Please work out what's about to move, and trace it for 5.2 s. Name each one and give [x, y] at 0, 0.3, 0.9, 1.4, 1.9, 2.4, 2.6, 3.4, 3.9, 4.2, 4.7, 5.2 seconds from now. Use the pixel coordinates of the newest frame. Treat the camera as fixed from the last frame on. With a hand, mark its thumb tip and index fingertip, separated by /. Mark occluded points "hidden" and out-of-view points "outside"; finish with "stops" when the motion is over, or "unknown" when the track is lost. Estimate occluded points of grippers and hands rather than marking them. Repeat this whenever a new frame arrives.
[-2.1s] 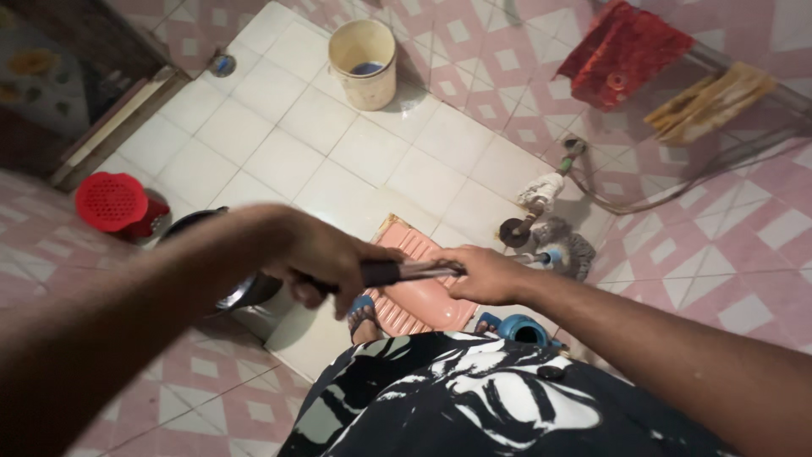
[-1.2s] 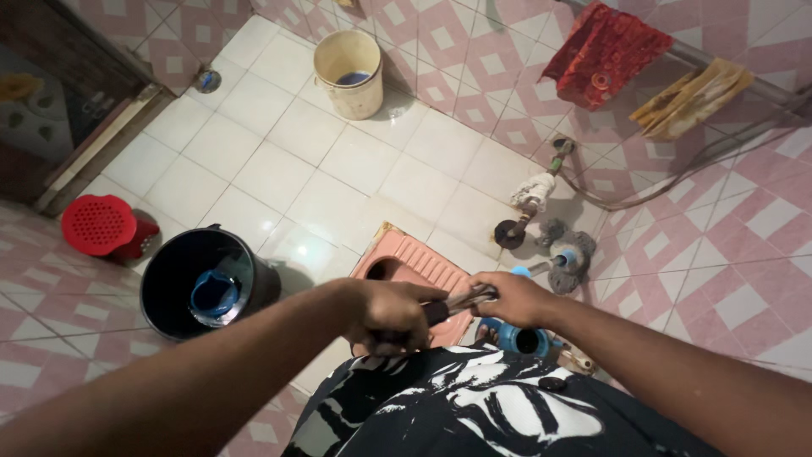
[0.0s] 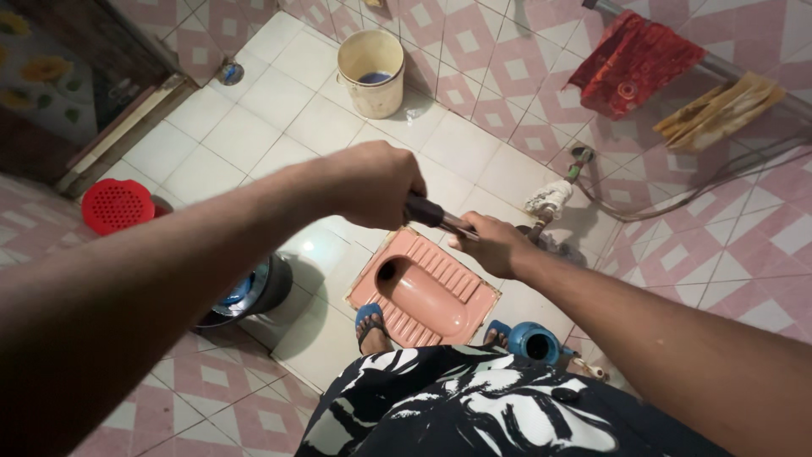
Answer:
mop with metal handle, black grip and blue collar: [467, 231] [484, 238] [415, 206] [443, 250] [495, 293] [470, 291] [410, 296] [411, 284] [519, 283] [546, 262] [439, 272] [504, 279]
left hand: [391, 214]/[403, 215] [412, 225]/[425, 225] [322, 200]/[337, 171] [391, 266]/[397, 242] [392, 354]/[379, 346] [376, 344]/[349, 354] [332, 333]/[296, 346] [338, 331]/[300, 335] [450, 355]/[449, 363] [475, 315]/[465, 318] [368, 309]/[344, 309] [451, 321]/[435, 308]
right hand: [451, 244]/[461, 232] [466, 250]/[477, 242] [397, 216]/[408, 207] [442, 264]/[445, 259] [447, 327]/[448, 310] [423, 323]/[424, 300] [391, 315]/[398, 296] [394, 306]/[402, 292] [486, 322]/[486, 286] [502, 302]/[503, 263] [429, 289]/[436, 267] [498, 296]/[495, 280]

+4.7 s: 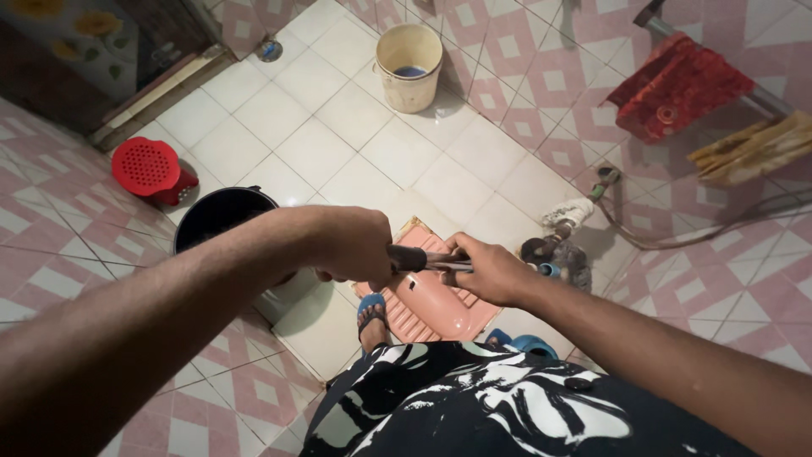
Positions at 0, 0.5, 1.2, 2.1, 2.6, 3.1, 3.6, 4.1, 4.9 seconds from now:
mop with metal handle, black grip and blue collar: [457, 264] [518, 281] [524, 286] [618, 262] [537, 285] [534, 288] [618, 263] [535, 284] [605, 269]
left hand: [384, 289]/[359, 286] [462, 314]/[447, 300] [467, 325]/[444, 333] [578, 312]/[569, 315] [465, 317]/[445, 323] [472, 335]/[457, 333] [579, 317]/[575, 324] [441, 337]/[420, 332] [564, 341]/[551, 348]
right hand: [442, 281]/[451, 261] [508, 299]/[508, 283] [505, 307]/[501, 287] [577, 301]/[576, 269] [512, 306]/[509, 280] [512, 312]/[508, 287] [580, 299]/[580, 265] [518, 302]/[515, 283] [563, 288]/[568, 291]

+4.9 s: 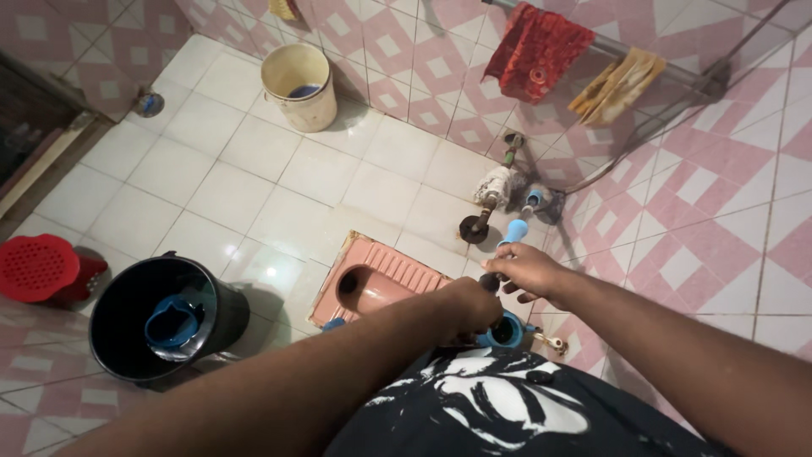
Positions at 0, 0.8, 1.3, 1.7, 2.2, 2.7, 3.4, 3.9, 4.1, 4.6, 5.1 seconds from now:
mop with metal handle, black grip and blue collar: [514, 234] [522, 259] [514, 294] [518, 302] [566, 315] [586, 320] [570, 274] [573, 322] [557, 324] [561, 287] [568, 332]
left hand: [496, 312]/[488, 322] [565, 327]/[526, 356] [486, 292]/[497, 269] [415, 307]/[430, 287] [489, 344]/[523, 314] [551, 352]/[614, 321] [523, 317]/[567, 262] [527, 350]/[567, 291] [534, 347]/[580, 292] [549, 338]/[593, 289] [544, 368]/[586, 314]
right hand: [485, 263]/[492, 263] [535, 317]/[521, 329] [511, 399]/[509, 398] [530, 417]/[540, 409] [605, 442]/[616, 421] [583, 402]/[596, 395] [580, 342]/[586, 342] [624, 443]/[617, 407] outside/[601, 398] [593, 371]/[583, 337] outside/[628, 429]

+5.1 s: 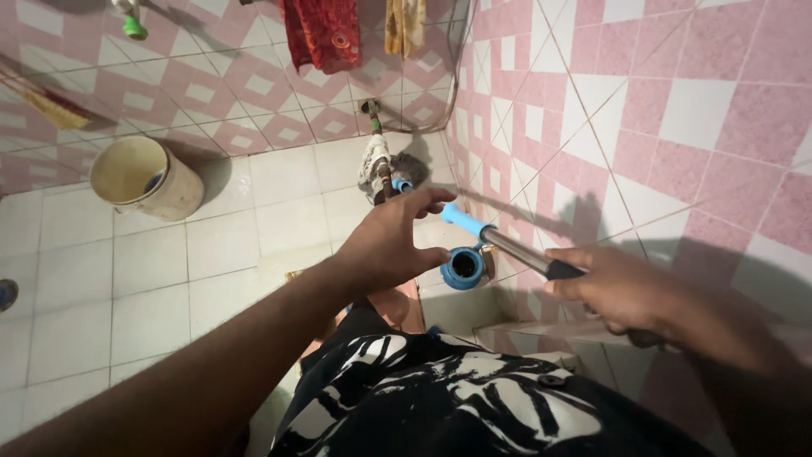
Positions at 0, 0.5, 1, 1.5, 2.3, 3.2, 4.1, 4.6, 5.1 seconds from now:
mop with metal handle, black grip and blue collar: [464, 221] [425, 175] [458, 227] [436, 197] [447, 201] [453, 212] [412, 165] [442, 204] [485, 231]
left hand: [446, 258]/[450, 195] [436, 241]/[441, 180] [437, 260]/[439, 201] [436, 245]/[438, 181] [415, 220]/[409, 199] [408, 191]/[417, 201] [412, 192]/[411, 191] [418, 233]/[417, 224] [449, 231]/[449, 223]
right hand: [550, 289]/[552, 262] [488, 234]/[490, 214] [544, 307]/[544, 280] [482, 249]/[478, 226] [525, 239]/[519, 240] [529, 272]/[530, 265] [450, 207]/[449, 221] [501, 240]/[486, 255] [572, 259]/[535, 276]

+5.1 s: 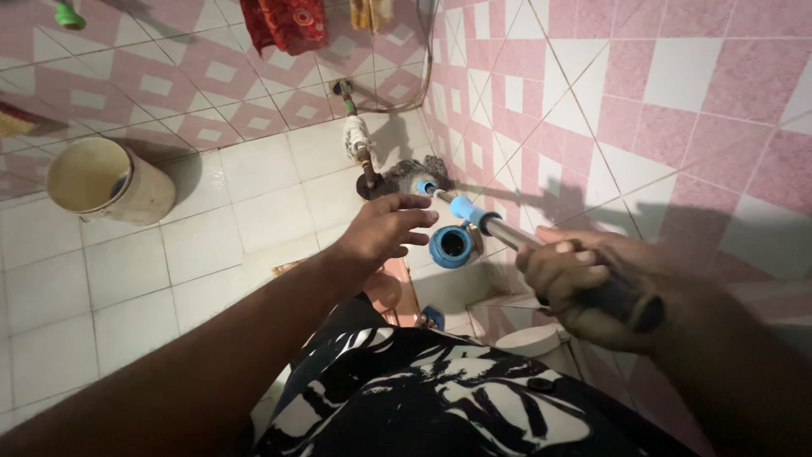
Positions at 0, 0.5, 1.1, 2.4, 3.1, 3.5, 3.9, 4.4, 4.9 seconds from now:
mop with metal handle, black grip and blue collar: [468, 212] [431, 187] [439, 200] [445, 188] [448, 158] [436, 174] [456, 207] [429, 181] [401, 174]
left hand: [432, 215]/[431, 207] [419, 212]/[415, 200] [401, 226]/[399, 214] [383, 200]/[380, 192] [383, 178]/[383, 173] [368, 177]/[371, 173] [385, 202]/[384, 195] [364, 200]/[364, 192] [343, 230]/[344, 220]
right hand: [558, 234]/[522, 254] [450, 213]/[459, 214] [494, 234]/[487, 243] [494, 272]/[505, 287] [498, 218]/[519, 231] [490, 248]/[500, 257] [550, 299]/[555, 300] [501, 251]/[511, 255] [442, 217]/[449, 222]

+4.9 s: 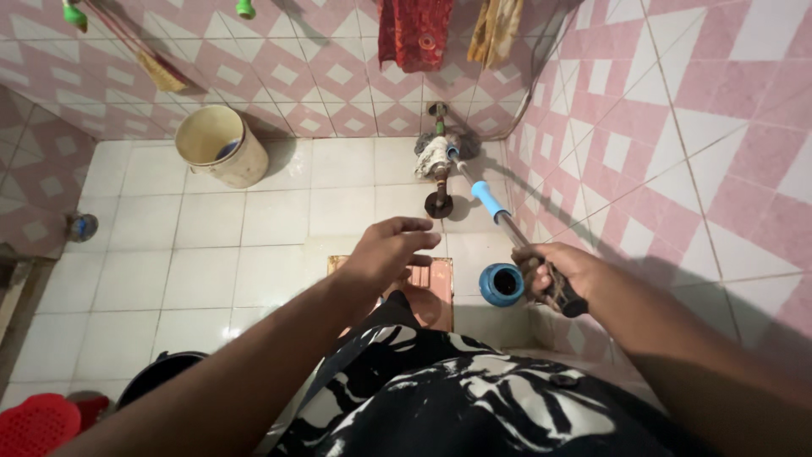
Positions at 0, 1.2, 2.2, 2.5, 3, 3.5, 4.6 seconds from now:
mop with metal handle, black grip and blue collar: [487, 201] [425, 263] [232, 352] [187, 312] [46, 259] [139, 299] [203, 304]
left hand: [434, 237]/[431, 228] [372, 276]/[379, 264] [223, 279]/[256, 259] [171, 282]/[215, 253] outside/[57, 238] outside outside
right hand: [515, 252]/[522, 258] [445, 254]/[444, 279] [198, 298]/[203, 305] [156, 279]/[154, 287] [41, 238]/[5, 260] [189, 284]/[211, 302] [245, 315]/[252, 282]

